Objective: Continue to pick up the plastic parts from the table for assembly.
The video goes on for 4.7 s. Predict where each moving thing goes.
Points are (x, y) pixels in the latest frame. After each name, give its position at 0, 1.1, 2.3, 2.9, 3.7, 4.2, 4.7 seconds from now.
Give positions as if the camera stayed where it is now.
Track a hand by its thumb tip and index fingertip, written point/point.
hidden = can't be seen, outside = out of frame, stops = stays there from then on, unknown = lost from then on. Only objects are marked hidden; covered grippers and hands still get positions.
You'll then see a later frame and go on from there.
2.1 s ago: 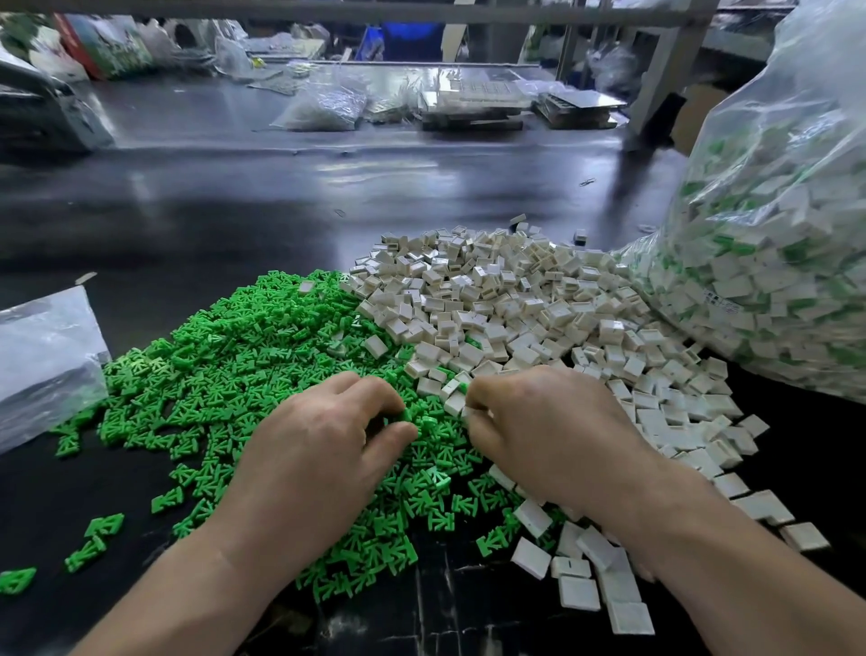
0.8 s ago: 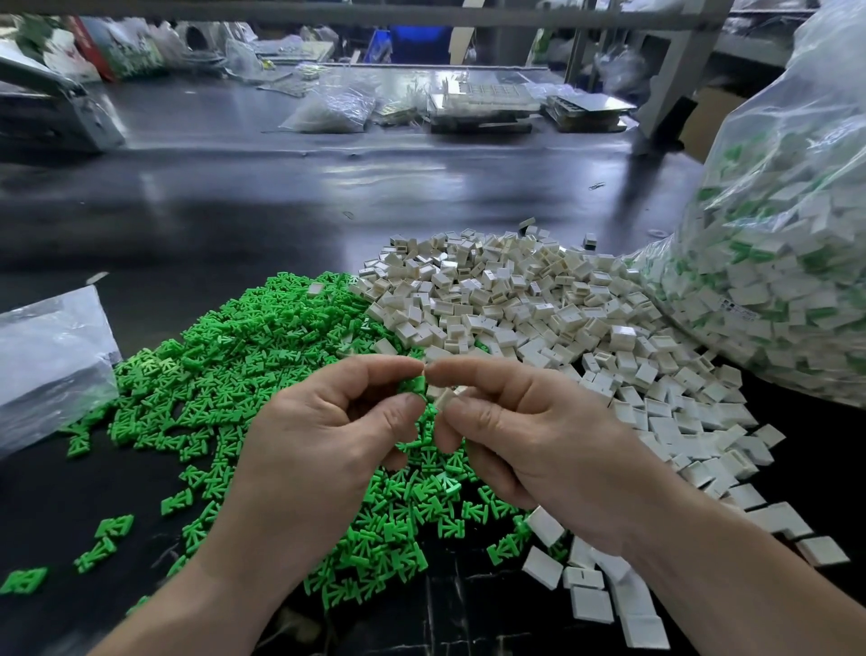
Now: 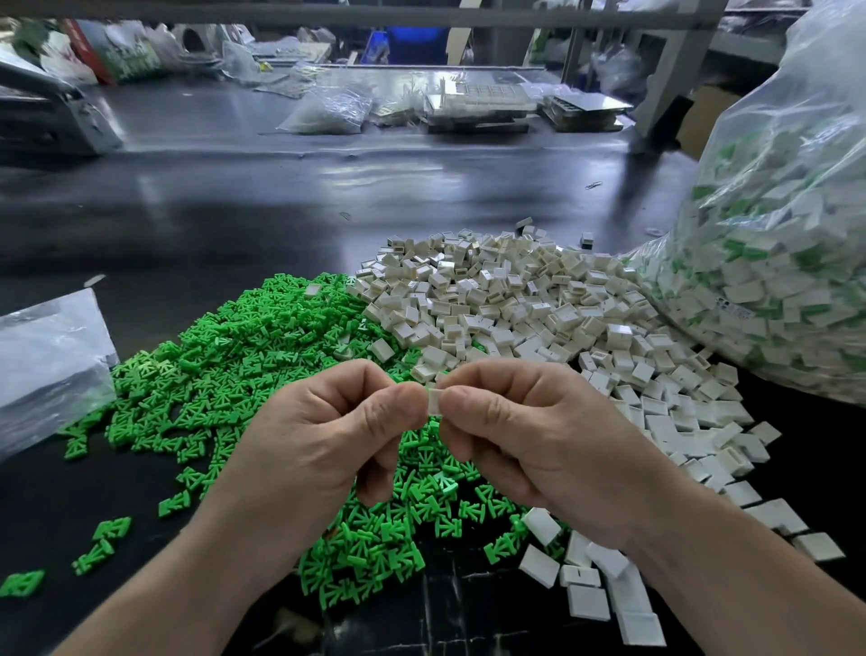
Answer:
green plastic clip: hidden (376, 451) (430, 405) hidden hidden hidden hidden
white plastic cap: (434, 400) (390, 451) (445, 405) (563, 369) hidden hidden hidden
white plastic cap: hidden hidden hidden hidden hidden (472, 380) (453, 389)
handful of assembled green-and-white parts: hidden hidden (501, 459) (584, 390) hidden hidden hidden
left hand: (424, 402)/(407, 434) (338, 324)/(463, 377) (424, 411)/(434, 389) (436, 432)/(402, 384) (401, 428)/(388, 439) (401, 406)/(415, 380) (407, 385)/(410, 370)
right hand: (447, 397)/(436, 419) (393, 441)/(398, 483) (443, 397)/(448, 421) (541, 319)/(527, 329) (479, 396)/(490, 399) (465, 375)/(485, 377) (453, 415)/(437, 396)

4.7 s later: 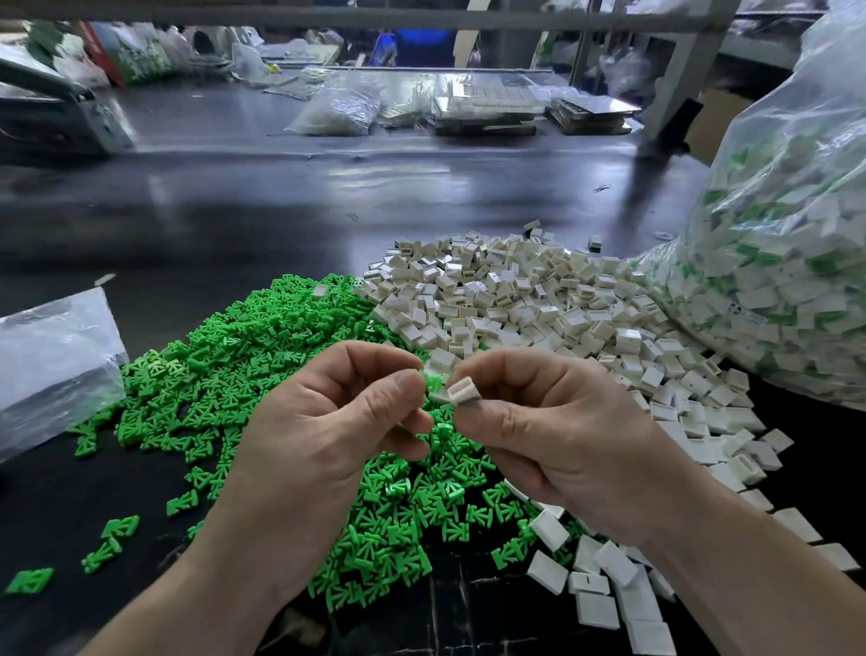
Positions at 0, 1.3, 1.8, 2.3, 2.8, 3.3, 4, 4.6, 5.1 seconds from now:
green plastic clip: (424, 380) hidden hidden (479, 386) hidden hidden hidden hidden hidden
white plastic cap: (463, 392) (447, 400) (469, 398) (494, 397) hidden hidden hidden hidden hidden
white plastic cap: hidden hidden hidden hidden hidden hidden (476, 389) (449, 392) (449, 396)
left hand: (417, 388)/(419, 373) (443, 402)/(444, 419) (394, 350)/(483, 444) (420, 382)/(439, 366) (444, 462)/(417, 414) (414, 412)/(417, 417) (439, 408)/(437, 376) (434, 409)/(442, 386) (454, 412)/(450, 390)
right hand: (463, 419)/(446, 400) (440, 412)/(442, 435) (357, 504)/(362, 538) (480, 399)/(478, 400) (489, 438)/(517, 441) (506, 380)/(506, 417) (463, 417)/(462, 402) (448, 399)/(434, 415) (455, 403)/(445, 420)

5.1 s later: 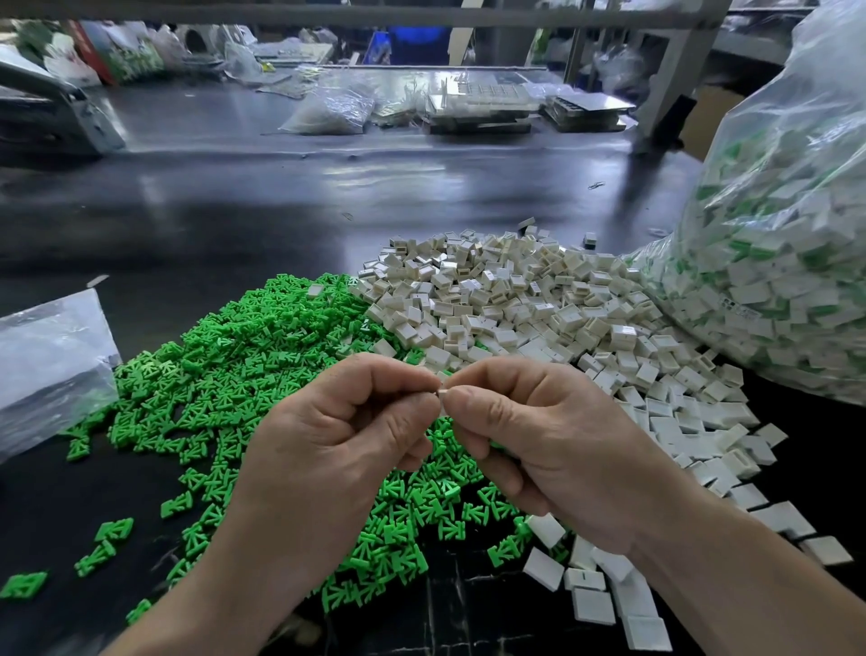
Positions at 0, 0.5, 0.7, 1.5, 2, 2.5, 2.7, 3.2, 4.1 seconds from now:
green plastic clip: (433, 397) (437, 406) (431, 411) (407, 431) (392, 444) (452, 411) (475, 399) (528, 370) hidden
white plastic cap: (442, 394) (445, 406) (436, 418) (414, 435) (400, 446) (451, 408) (449, 409) (543, 372) hidden
handful of assembled green-and-white parts: hidden hidden hidden hidden hidden (498, 453) (503, 456) (550, 406) hidden
left hand: (448, 410)/(443, 387) (438, 392)/(478, 380) (452, 391)/(466, 400) (378, 347)/(474, 444) (393, 335)/(451, 379) (457, 427)/(449, 398) (447, 420)/(436, 401) (429, 422)/(414, 335) (424, 404)/(436, 387)
right hand: (449, 401)/(439, 418) (456, 404)/(412, 410) (440, 410)/(442, 451) (368, 478)/(356, 497) (394, 430)/(401, 460) (445, 397)/(454, 424) (446, 402)/(453, 425) (510, 320)/(509, 351) (466, 399)/(465, 387)

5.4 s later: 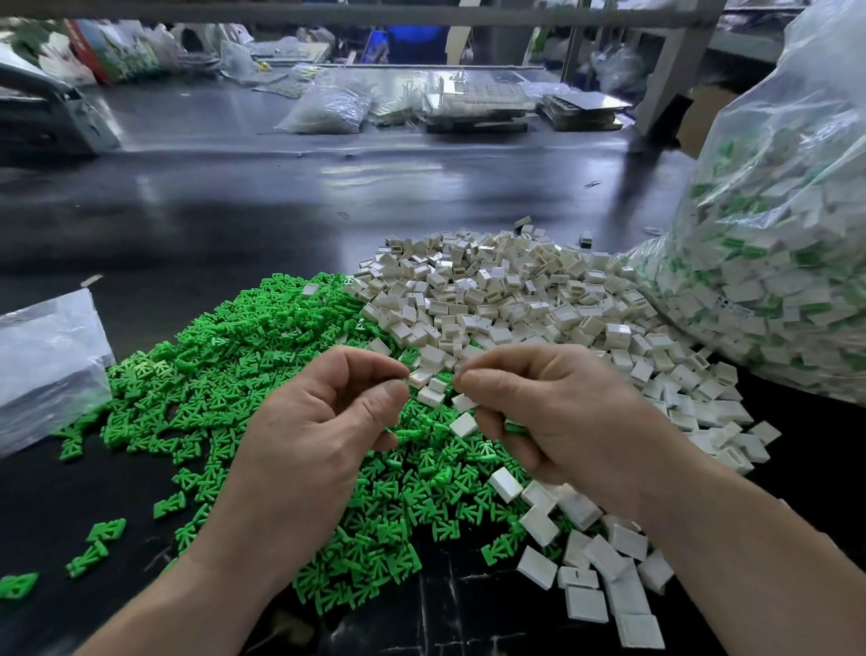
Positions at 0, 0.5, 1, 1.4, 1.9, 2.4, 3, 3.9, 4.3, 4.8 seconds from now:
green plastic clip: hidden (420, 383) (418, 387) (403, 414) (382, 452) hidden hidden hidden hidden hidden
white plastic cap: hidden (447, 385) (432, 390) (429, 418) (397, 453) (422, 434) (452, 412) hidden hidden hidden
handful of assembled green-and-white parts: hidden (513, 425) (494, 450) (479, 472) (459, 499) (475, 476) (495, 450) (558, 383) (559, 393) (542, 410)
left hand: (401, 395)/(413, 377) (405, 398)/(411, 384) (409, 388)/(412, 391) (411, 418)/(418, 437) (348, 343)/(426, 388) (365, 346)/(467, 430) (436, 423)/(430, 402) (510, 535)/(488, 524) (523, 504)/(507, 493) (449, 488)/(480, 465)
right hand: (461, 378)/(453, 380) (461, 412)/(432, 378) (443, 379)/(442, 421) (429, 411)/(442, 448) (392, 435)/(402, 476) (353, 455)/(328, 474) (442, 394)/(468, 442) (519, 350)/(502, 341) (510, 341)/(487, 344) (485, 360)/(478, 369)

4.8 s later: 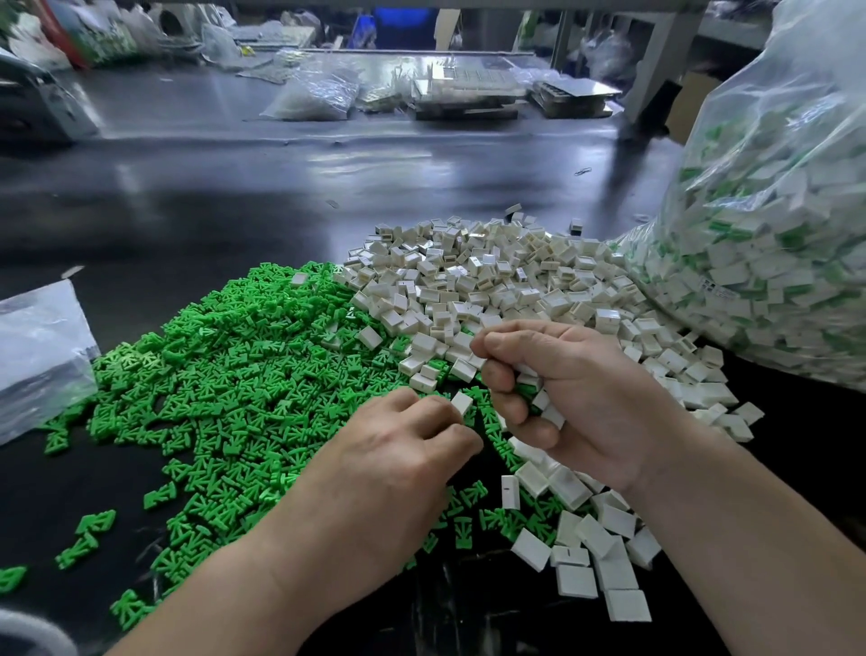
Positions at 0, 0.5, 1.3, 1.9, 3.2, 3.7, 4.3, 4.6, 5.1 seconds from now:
white plastic cap: hidden (426, 450) (440, 396) hidden (425, 376) (428, 387) (427, 395) (421, 386) hidden
handful of assembled green-and-white parts: (533, 394) (516, 423) (496, 431) (509, 425) (493, 438) (496, 442) (498, 448) (494, 446) (492, 451)
left hand: (441, 473)/(472, 449) (434, 456)/(440, 443) (431, 379)/(423, 349) (386, 387)/(385, 386) (420, 405)/(416, 380) (420, 406)/(425, 383) (426, 386)/(462, 364) (427, 379)/(459, 360) (438, 398)/(449, 369)
right hand: (476, 345)/(469, 354) (463, 387)/(445, 387) (430, 383)/(427, 396) (442, 372)/(438, 376) (430, 379)/(435, 407) (431, 384)/(434, 409) (431, 388)/(405, 409) (427, 379)/(401, 402) (426, 383)/(408, 410)

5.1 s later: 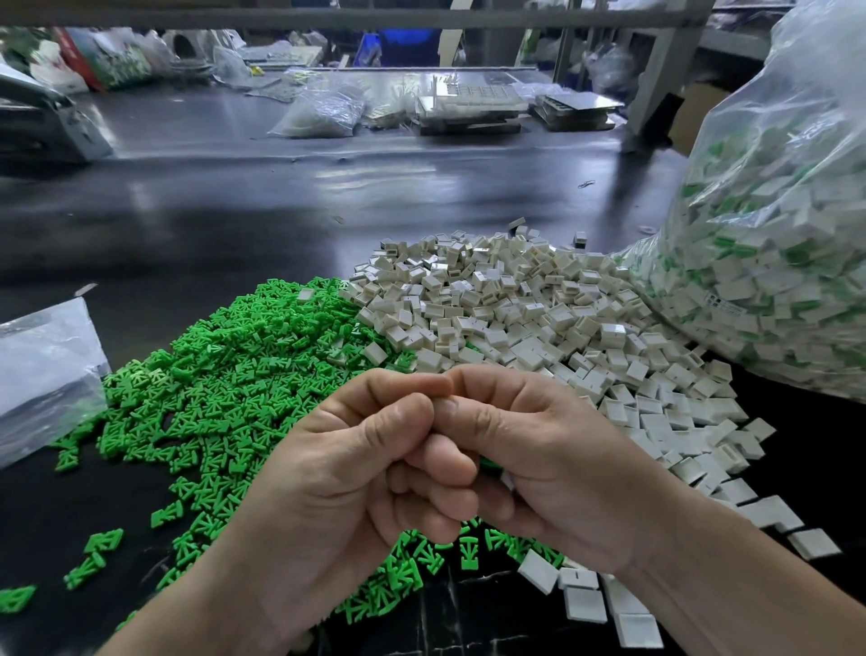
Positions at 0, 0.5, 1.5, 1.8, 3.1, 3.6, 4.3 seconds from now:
white plastic cap: hidden hidden hidden hidden (465, 395) (444, 397) (436, 388)
handful of assembled green-and-white parts: (497, 472) (502, 465) (546, 400) (527, 413) (523, 431) (503, 447) (496, 452)
left hand: (442, 422)/(453, 390) (432, 400)/(450, 367) (536, 596)/(541, 506) (513, 568)/(505, 503) (432, 430)/(421, 394) (419, 401)/(419, 397) (397, 393)/(406, 391)
right hand: (430, 403)/(412, 429) (430, 383)/(416, 422) (498, 346)/(497, 351) (469, 367)/(474, 369) (454, 396)/(456, 396) (444, 397)/(432, 402) (447, 382)/(433, 400)

